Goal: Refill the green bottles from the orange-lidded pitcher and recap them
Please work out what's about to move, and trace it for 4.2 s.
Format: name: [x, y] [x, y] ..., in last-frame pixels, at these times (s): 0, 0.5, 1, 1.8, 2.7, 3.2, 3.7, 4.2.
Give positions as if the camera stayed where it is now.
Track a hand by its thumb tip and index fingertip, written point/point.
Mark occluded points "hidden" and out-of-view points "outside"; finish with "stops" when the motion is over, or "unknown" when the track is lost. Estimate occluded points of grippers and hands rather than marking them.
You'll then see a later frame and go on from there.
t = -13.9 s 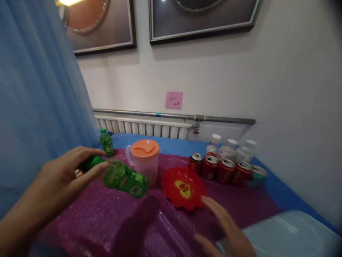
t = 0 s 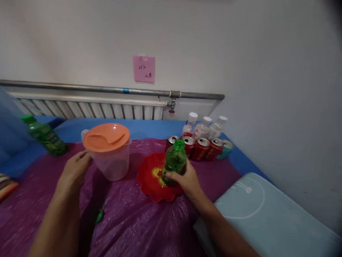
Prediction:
green plastic bottle: [175, 163] [175, 163] [174, 165] [165, 169] [167, 170] [163, 136] [173, 124] [179, 129]
green bottle cap: [99, 216] hidden hidden [169, 158] [168, 158] [158, 101] [172, 105] [179, 116]
right hand: [166, 171]/[172, 156] [167, 173]/[174, 156] [166, 178]/[173, 157] [162, 183]/[164, 159] [162, 182]/[164, 160] [166, 183]/[177, 154] [153, 198]/[157, 176] [148, 189]/[147, 177]

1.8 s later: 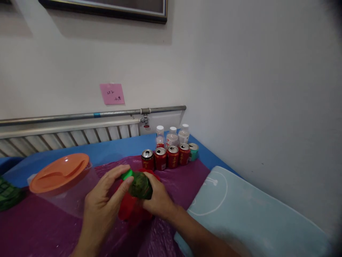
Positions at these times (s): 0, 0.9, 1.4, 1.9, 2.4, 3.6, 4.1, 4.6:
green plastic bottle: [141, 186] [143, 186] [125, 155] [143, 141] [150, 143] [146, 143] stops
green plastic bottle: [7, 194] [7, 194] [7, 194] [7, 194] [7, 194] [7, 194] outside [60, 242]
green bottle cap: [127, 175] [129, 175] [112, 128] [138, 124] [148, 132] stops
left hand: [130, 179]/[126, 168] [134, 180]/[127, 167] [116, 130]/[110, 119] [140, 125]/[138, 120] [151, 134]/[149, 128] outside outside outside/[23, 237]
right hand: [137, 201]/[137, 176] [137, 201]/[137, 177] [136, 200]/[145, 169] [124, 220]/[125, 195] [122, 213]/[120, 201] unknown

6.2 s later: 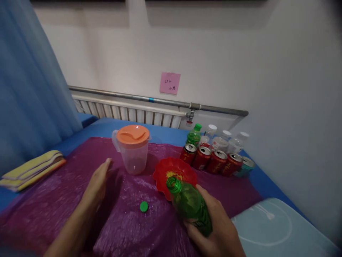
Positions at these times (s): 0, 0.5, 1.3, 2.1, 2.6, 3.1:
green plastic bottle: [191, 206] [192, 210] [145, 149] [161, 130] [166, 134] [192, 146]
clear pitcher with orange lid: [134, 149] [138, 152] hidden [139, 138] [138, 140] hidden
left hand: [110, 158]/[115, 159] [127, 165]/[129, 159] unknown
right hand: [195, 214]/[195, 187] [195, 218]/[197, 190] [154, 164]/[144, 143] [159, 148]/[161, 118] [160, 155]/[167, 120] [185, 151]/[195, 138]

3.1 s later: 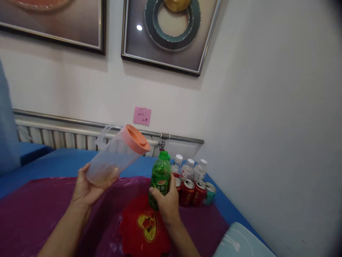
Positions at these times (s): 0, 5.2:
green plastic bottle: [160, 181] [145, 195]
right hand: [153, 187]/[163, 170] [141, 212]/[148, 184]

